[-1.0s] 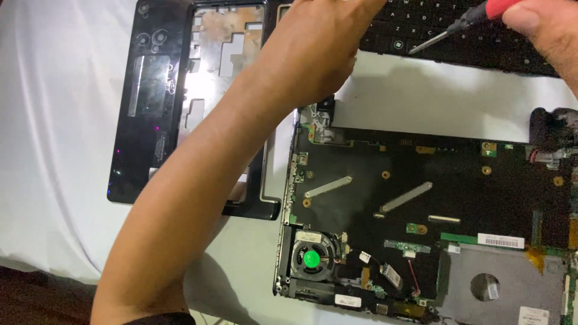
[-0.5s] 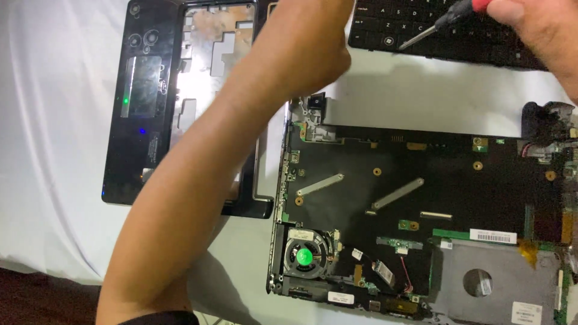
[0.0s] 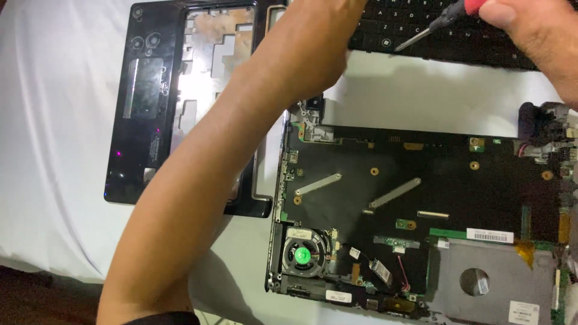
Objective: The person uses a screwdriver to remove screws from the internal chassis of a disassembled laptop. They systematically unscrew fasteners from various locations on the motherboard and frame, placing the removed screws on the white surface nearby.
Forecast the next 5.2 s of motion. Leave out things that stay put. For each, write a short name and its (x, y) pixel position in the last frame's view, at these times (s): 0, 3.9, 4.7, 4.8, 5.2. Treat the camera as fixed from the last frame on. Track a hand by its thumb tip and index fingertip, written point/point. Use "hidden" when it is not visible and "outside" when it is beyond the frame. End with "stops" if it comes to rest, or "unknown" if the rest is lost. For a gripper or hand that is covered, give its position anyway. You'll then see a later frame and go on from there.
red-handled screwdriver: (461, 9) (417, 48) (303, 48) (303, 48) (298, 55)
tiny metal screw: hidden (308, 92) (296, 96) (296, 97) hidden
left hand: (312, 33)/outside (308, 102)/(302, 92) (280, 105)/(298, 95) stops
right hand: (493, 1)/(468, 8) (444, 48)/(455, 2) (295, 56)/(302, 27) (294, 55)/(302, 27) (290, 74)/(294, 41)

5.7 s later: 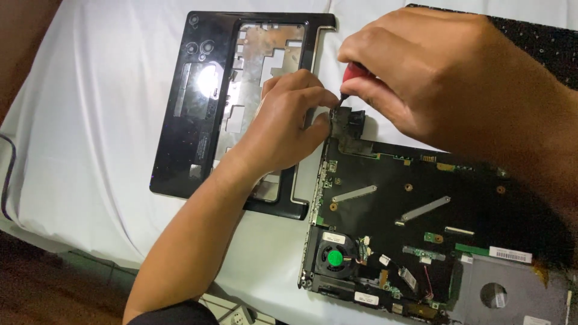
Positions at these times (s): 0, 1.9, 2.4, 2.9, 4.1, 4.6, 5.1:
red-handled screwdriver: (354, 74) hidden (365, 76) (366, 76) (352, 83) (335, 87) (336, 83)
left hand: (323, 118)/(339, 105) (338, 105)/(333, 84) (325, 120)/(352, 62) (323, 118)/(347, 59) (321, 121)/(347, 66) (320, 122)/(339, 91) (325, 123)/(340, 91)

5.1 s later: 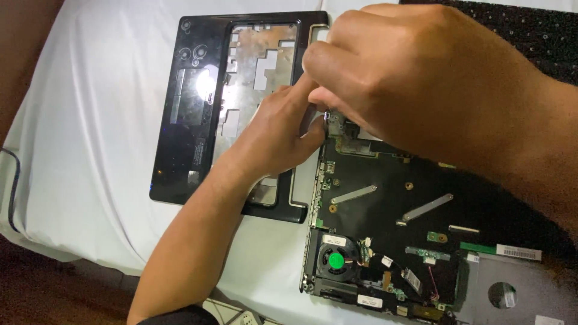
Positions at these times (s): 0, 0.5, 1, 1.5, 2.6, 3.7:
red-handled screwdriver: (325, 82) (326, 78) (320, 70) (320, 69) hidden hidden
left hand: (319, 122)/(332, 89) (328, 100)/(298, 42) (323, 103)/(296, 33) (337, 96)/(270, 15) (331, 92)/(267, 15) (332, 91)/(260, 16)
right hand: (321, 97)/(344, 80) (308, 102)/(321, 55) (312, 91)/(328, 51) (305, 91)/(362, 56) (324, 77)/(350, 64) (303, 73)/(357, 70)

